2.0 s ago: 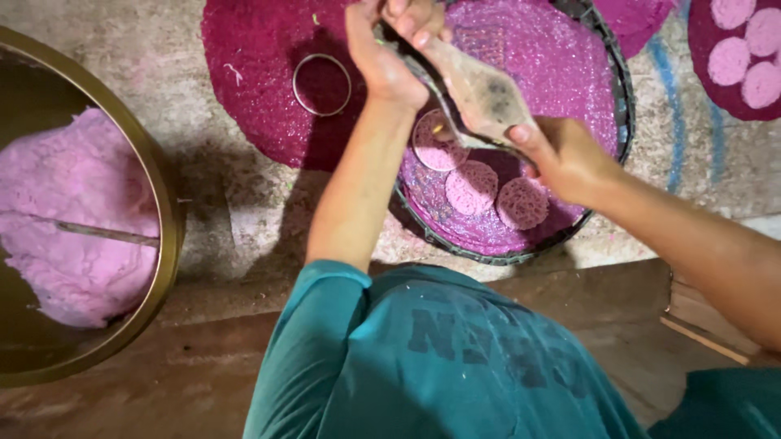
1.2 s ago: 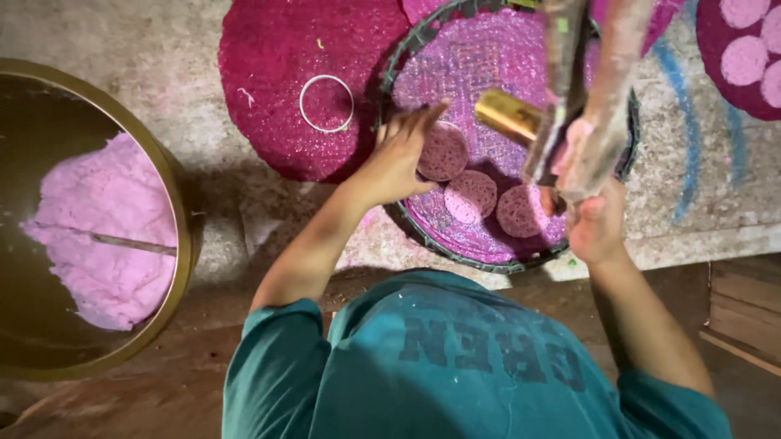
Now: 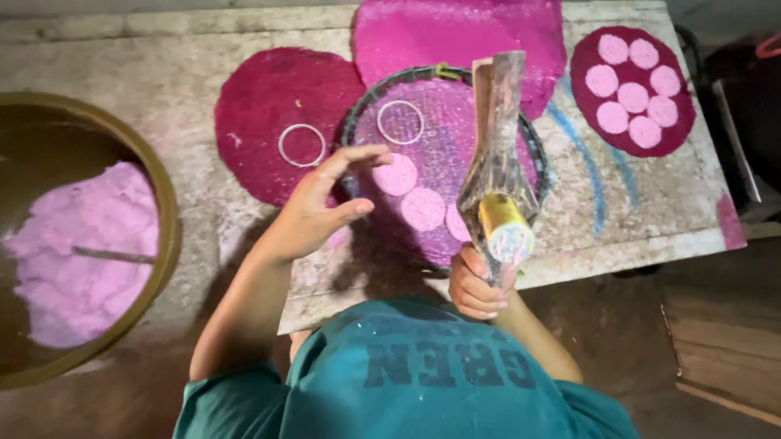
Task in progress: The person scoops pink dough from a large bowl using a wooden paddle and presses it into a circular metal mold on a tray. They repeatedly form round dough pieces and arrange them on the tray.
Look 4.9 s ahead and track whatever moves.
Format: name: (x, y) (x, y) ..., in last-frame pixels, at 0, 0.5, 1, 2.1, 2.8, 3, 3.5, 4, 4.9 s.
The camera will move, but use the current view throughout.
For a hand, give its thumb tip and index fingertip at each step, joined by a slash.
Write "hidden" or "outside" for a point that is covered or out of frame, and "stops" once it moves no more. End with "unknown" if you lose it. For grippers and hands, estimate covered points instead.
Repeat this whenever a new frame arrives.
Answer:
wooden dough press with brass nozzle: (498, 195) (1, 167) outside outside outside outside outside outside outside
left hand: (375, 206)/(383, 149) outside outside outside outside/(17, 283) outside outside outside outside
right hand: (505, 254)/(483, 274) (90, 151)/(156, 193) outside outside outside outside outside outside outside/(11, 236)

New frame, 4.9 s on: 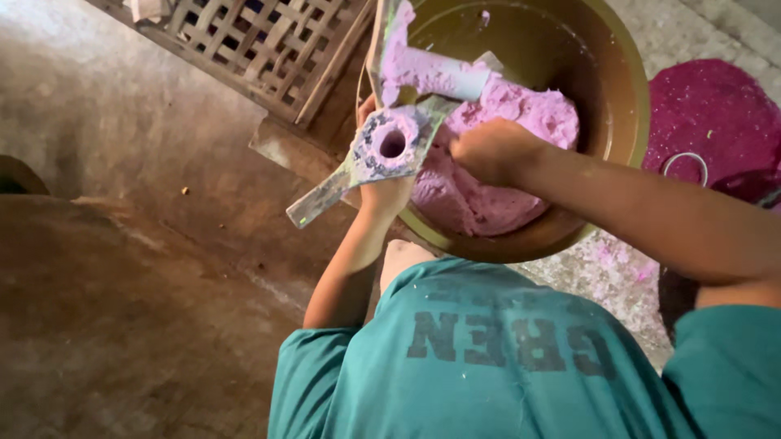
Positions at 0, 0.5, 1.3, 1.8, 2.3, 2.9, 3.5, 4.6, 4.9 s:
wooden dough press with brass nozzle: (393, 128) (424, 114) (481, 144) (472, 134) (498, 136) (468, 67) (512, 67) (668, 350) outside
narrow wooden paddle: (554, 215) (548, 218) (602, 191) (587, 164) (560, 170) (546, 164) (600, 119) (529, 205) (529, 205)
left hand: (423, 135)/(407, 113) (454, 130)/(440, 95) (507, 174)/(512, 122) (500, 154)/(506, 93) (525, 144)/(522, 99) (494, 71)/(499, 31) (490, 47)/outside (641, 348)/(644, 319) (772, 409)/outside
right hand: (471, 159)/(473, 160) (581, 227)/(554, 210) (686, 229)/(669, 198) (709, 229)/(683, 175) (620, 211)/(613, 177) (554, 185)/(551, 155) (605, 148)/(604, 117) (745, 410)/outside outside

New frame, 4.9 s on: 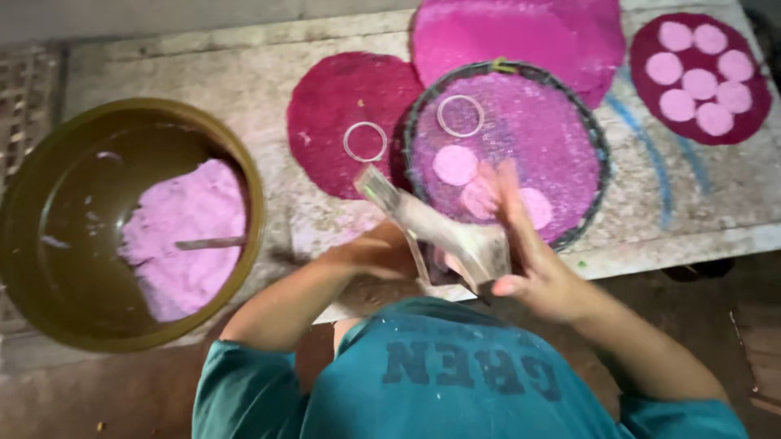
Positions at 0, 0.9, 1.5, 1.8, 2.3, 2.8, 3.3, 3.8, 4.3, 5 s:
wooden dough press with brass nozzle: (449, 244) (634, 161) (556, 157) (496, 171) (455, 144) (449, 135) (452, 134) (452, 130) (598, 109) (500, 121)
thin ring mold: (460, 116) (460, 116) (449, 165) (442, 172) (442, 172) (442, 172) (442, 172) (442, 172) (457, 162) (457, 138)
round woven tray with purple mesh: (505, 161) (511, 138) (494, 144) stops
left hand: (443, 269)/(456, 240) (422, 163)/(405, 140) (456, 171)/(453, 146) (390, 113)/(440, 84) (360, 113)/(377, 116) (351, 98)/(375, 102) (361, 97)/(381, 103) (356, 88)/(387, 91) (459, 195)/(450, 124) (427, 62)/(443, 67)
right hand: (507, 290)/(499, 211) (611, 226)/(591, 198) (580, 207)/(546, 197) (550, 174)/(525, 213) (501, 151)/(518, 189) (489, 142)/(493, 162) (492, 141)/(507, 173) (497, 141)/(486, 150) (649, 134)/(587, 134) (539, 125)/(544, 170)

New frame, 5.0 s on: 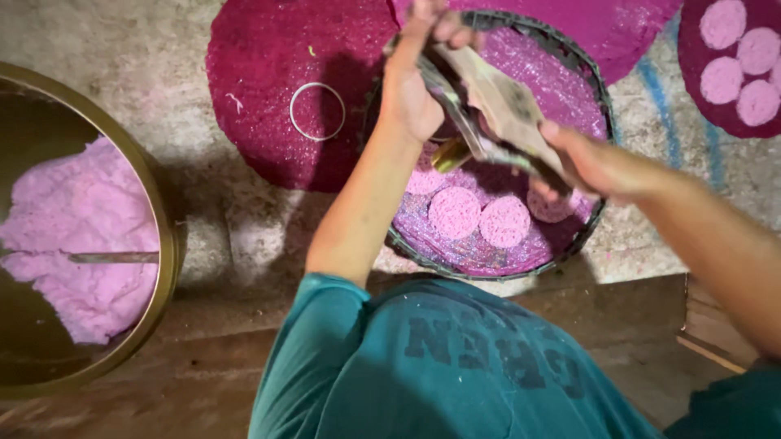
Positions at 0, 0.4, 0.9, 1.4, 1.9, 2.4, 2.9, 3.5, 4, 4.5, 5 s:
wooden dough press with brass nozzle: (494, 116) (443, 102) (450, 83) (602, 26) (491, 369) (95, 307) outside outside outside outside outside
narrow wooden paddle: (113, 257) (113, 257) (113, 257) (113, 257) (113, 257) (113, 257) (113, 257) (113, 257) outside outside outside
thin ring mold: (372, 110) (331, 81) stops
left hand: (408, 13)/(431, 24) (342, 18)/(361, 44) outside/(371, 26) (503, 25)/(501, 22) (471, 390)/(490, 366) (89, 322)/(107, 273) outside outside outside outside outside
right hand: (543, 128)/(534, 180) (487, 109)/(500, 143) (491, 99)/(502, 120) (647, 85)/(647, 73) (564, 394)/(520, 286) (345, 301)/(349, 281) outside outside (12, 202)/(24, 179) outside outside

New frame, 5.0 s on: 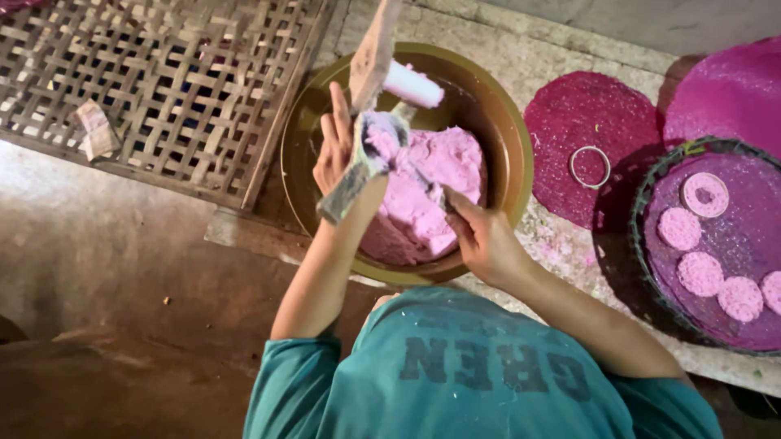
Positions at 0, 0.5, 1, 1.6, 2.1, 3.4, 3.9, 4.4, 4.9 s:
wooden dough press with brass nozzle: (376, 132) (412, 172) (277, 98) (699, 296) (750, 360) (766, 215) outside outside outside
narrow wooden paddle: (427, 185) (428, 184) (439, 169) (433, 202) stops
thin ring mold: (705, 194) (705, 194) (705, 194) (705, 194) (705, 194) (705, 194) (705, 194) (701, 279) (672, 232)
round woven tray with purple mesh: (726, 241) (726, 241) (726, 241) (726, 241) (726, 241) (726, 241) (698, 288) (701, 268) (701, 268)
left hand: (377, 142)/(361, 111) (416, 183)/(408, 142) (317, 127)/(312, 101) (633, 288)/(654, 267) (733, 392)/(739, 363) (731, 105)/(752, 127) (638, 199)/(650, 177) (657, 306)/(694, 242) (649, 266)/(667, 195)
right hand: (453, 221)/(445, 194) (459, 194)/(462, 187) (481, 184)/(460, 165) outside outside outside/(771, 295) outside outside outside

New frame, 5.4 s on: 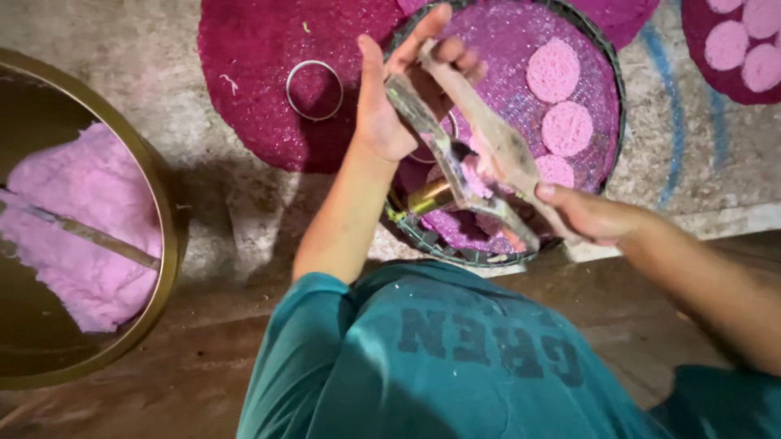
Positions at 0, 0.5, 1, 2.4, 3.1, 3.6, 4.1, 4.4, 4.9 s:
wooden dough press with brass nozzle: (482, 159) (455, 126) (459, 105) (657, 125) (729, 211) outside outside outside outside
thin ring mold: (430, 134) (430, 134) (430, 134) (454, 132) (537, 137) (520, 118) (520, 118) hidden hidden
left hand: (360, 50)/(434, 33) (321, 32)/(356, 55) outside/(356, 29) (459, 171)/(470, 81) (591, 198)/(655, 113) (494, 426)/(521, 403) outside/(40, 403) outside outside
right hand: (537, 183)/(511, 208) (505, 142)/(517, 186) (500, 131)/(501, 142) (681, 203)/(611, 162) (706, 279)/(666, 246) outside/(643, 430) outside outside outside

